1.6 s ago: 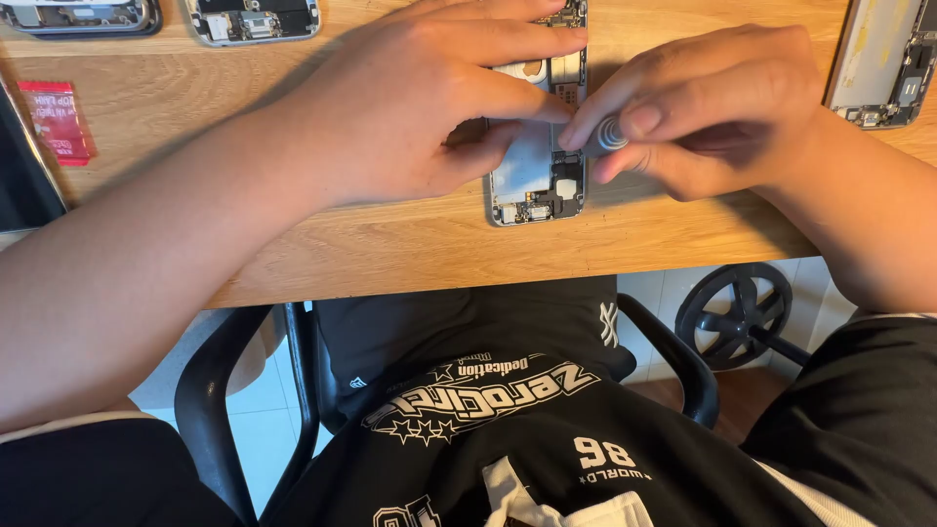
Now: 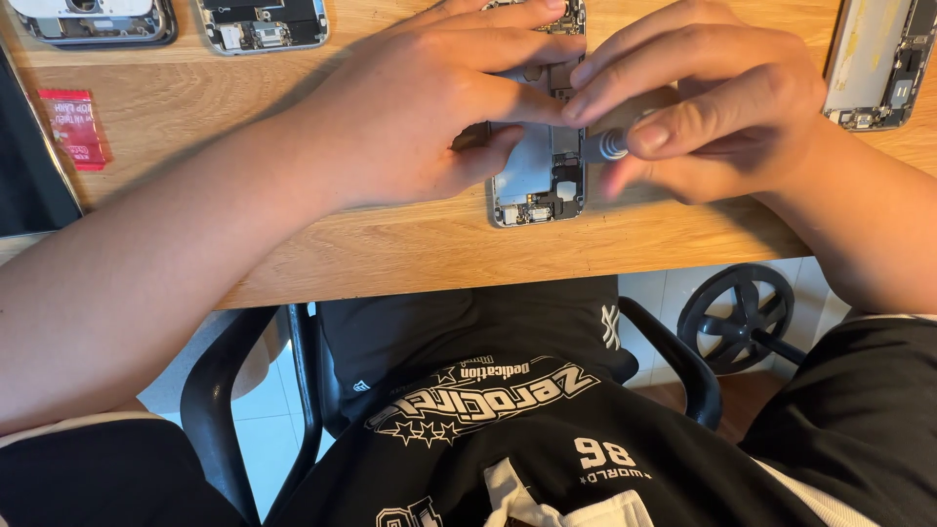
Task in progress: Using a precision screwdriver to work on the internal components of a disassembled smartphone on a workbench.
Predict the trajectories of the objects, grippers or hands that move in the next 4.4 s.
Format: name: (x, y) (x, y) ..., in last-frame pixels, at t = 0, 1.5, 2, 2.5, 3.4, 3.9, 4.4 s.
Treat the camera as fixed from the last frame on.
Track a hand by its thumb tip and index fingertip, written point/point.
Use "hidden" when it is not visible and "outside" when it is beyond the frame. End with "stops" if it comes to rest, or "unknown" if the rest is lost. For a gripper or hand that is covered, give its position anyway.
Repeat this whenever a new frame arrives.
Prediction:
opened silver smartphone chassis: (537, 120) (536, 116) (548, 134) (556, 149) stops
grey precision screwdriver: (602, 148) hidden (640, 2) outside (560, 36) (569, 27) (580, 38)
left hand: (512, 137)/(591, 116) (521, 178)/outside (522, 231)/outside (548, 221)/outside (554, 218)/outside stops

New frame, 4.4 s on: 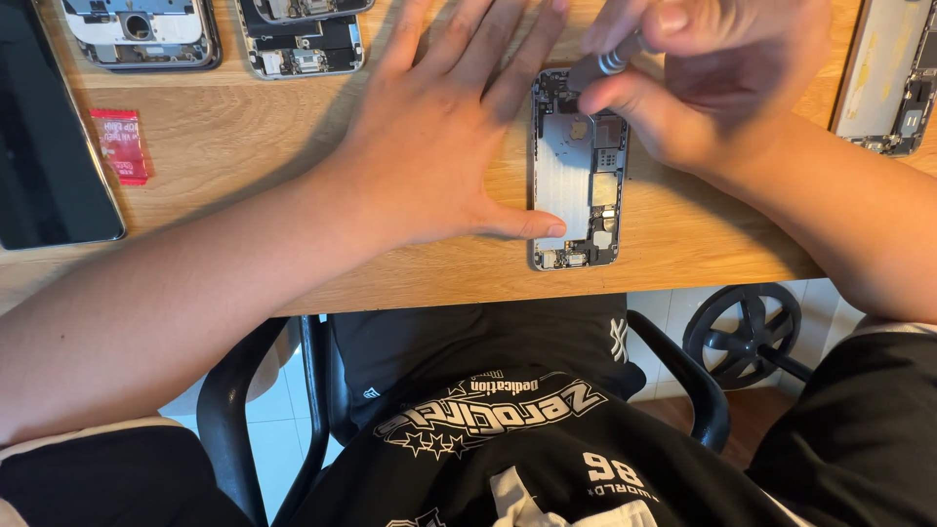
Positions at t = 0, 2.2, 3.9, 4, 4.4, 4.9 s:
grey precision screwdriver: (599, 67) hidden hidden (605, 23) (589, 46) (594, 85)
left hand: (568, 233)/outside (566, 213)/outside (555, 253)/(551, 52) (559, 256)/(541, 33) (558, 253)/(543, 31) (554, 252)/(543, 58)

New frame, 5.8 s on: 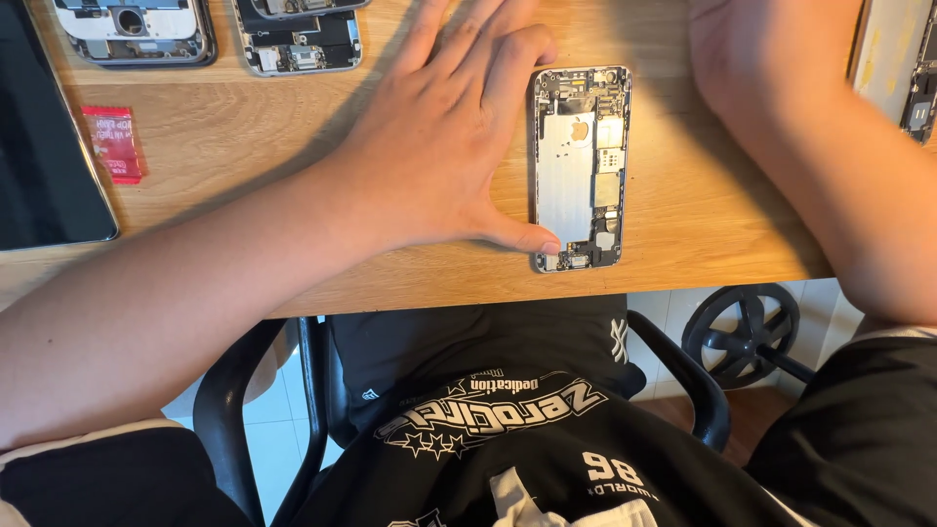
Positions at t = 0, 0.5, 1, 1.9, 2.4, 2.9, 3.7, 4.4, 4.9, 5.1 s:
opened silver smartphone chassis: (580, 168) (582, 166) (556, 107) (547, 94) stops
grey precision screwdriver: hidden hidden (686, 17) (602, 133) (599, 122) (601, 131) (613, 149) (597, 136) (643, 65) (647, 58)
left hand: (560, 257)/(534, 57) (563, 286)/(615, 78) (541, 239)/(562, 14) (530, 228)/outside (525, 220)/(587, 104) (531, 216)/(579, 96) (534, 216)/(569, 91) (530, 212)/(576, 105) (571, 151)/(564, 113) (569, 129)/(559, 115)

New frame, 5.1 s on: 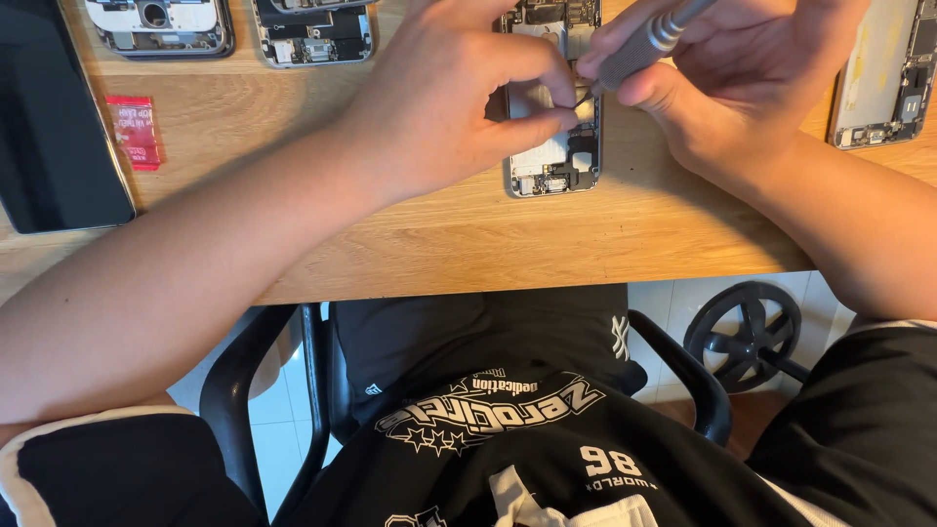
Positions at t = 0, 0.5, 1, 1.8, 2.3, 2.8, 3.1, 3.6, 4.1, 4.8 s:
grey precision screwdriver: (644, 47) (584, 143) (573, 153) (570, 162) (572, 164) (615, 72) (627, 37) (578, 152) (579, 169) (567, 157)
left hand: (571, 120)/(561, 106) (524, 70)/(539, 69) (541, 119)/(574, 60) (544, 130)/(581, 46) (543, 126)/(579, 50) (543, 113)/(580, 71) (565, 108)/(549, 103) (540, 86)/(554, 65) (546, 133)/(574, 91) (551, 123)/(569, 89)
right hand: (627, 83)/outside (577, 191)/(615, 110) (566, 200)/(594, 135) (585, 209)/(591, 160) (610, 143)/(599, 166) (611, 100)/outside (620, 71)/outside (577, 192)/(602, 132) (571, 228)/(612, 168) (586, 189)/(587, 145)

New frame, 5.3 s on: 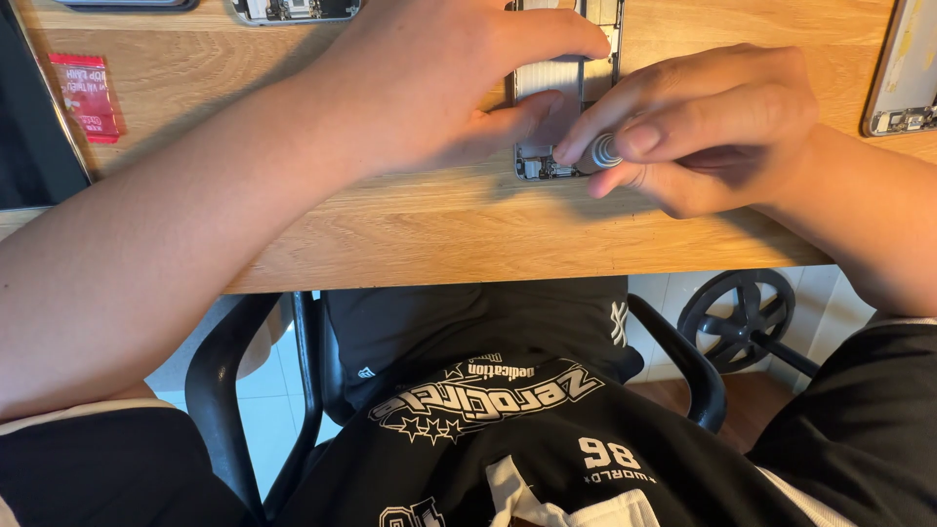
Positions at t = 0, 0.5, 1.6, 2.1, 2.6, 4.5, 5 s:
opened silver smartphone chassis: (567, 70) (568, 70) (567, 72) (568, 96) (571, 107) stops
grey precision screwdriver: (600, 152) (665, 177) (600, 159) (633, 99) (677, 21) (589, 220) (599, 207)
left hand: (570, 105)/(590, 58) (559, 107)/(594, 47) (568, 105)/(589, 50) (558, 129)/(595, 48) (569, 78)/(568, 76) (565, 146)/(626, 54) (569, 141)/(618, 59)
right hand: (616, 178)/(633, 146) (667, 199)/(645, 192) (620, 177)/(624, 161) unknown

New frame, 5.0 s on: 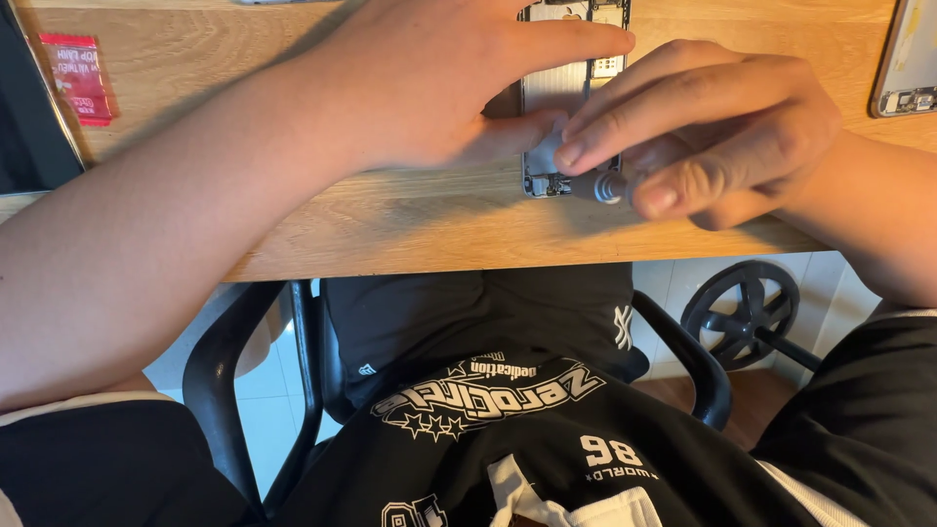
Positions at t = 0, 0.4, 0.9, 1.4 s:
grey precision screwdriver: (602, 186) (591, 182) (649, 45) outside
left hand: (571, 125)/(619, 41) (572, 125)/(621, 40) (554, 118)/(601, 73) (581, 46)/(595, 39)
right hand: (653, 200)/(630, 205) (638, 177)/(625, 193) (630, 74)/(670, 11) outside

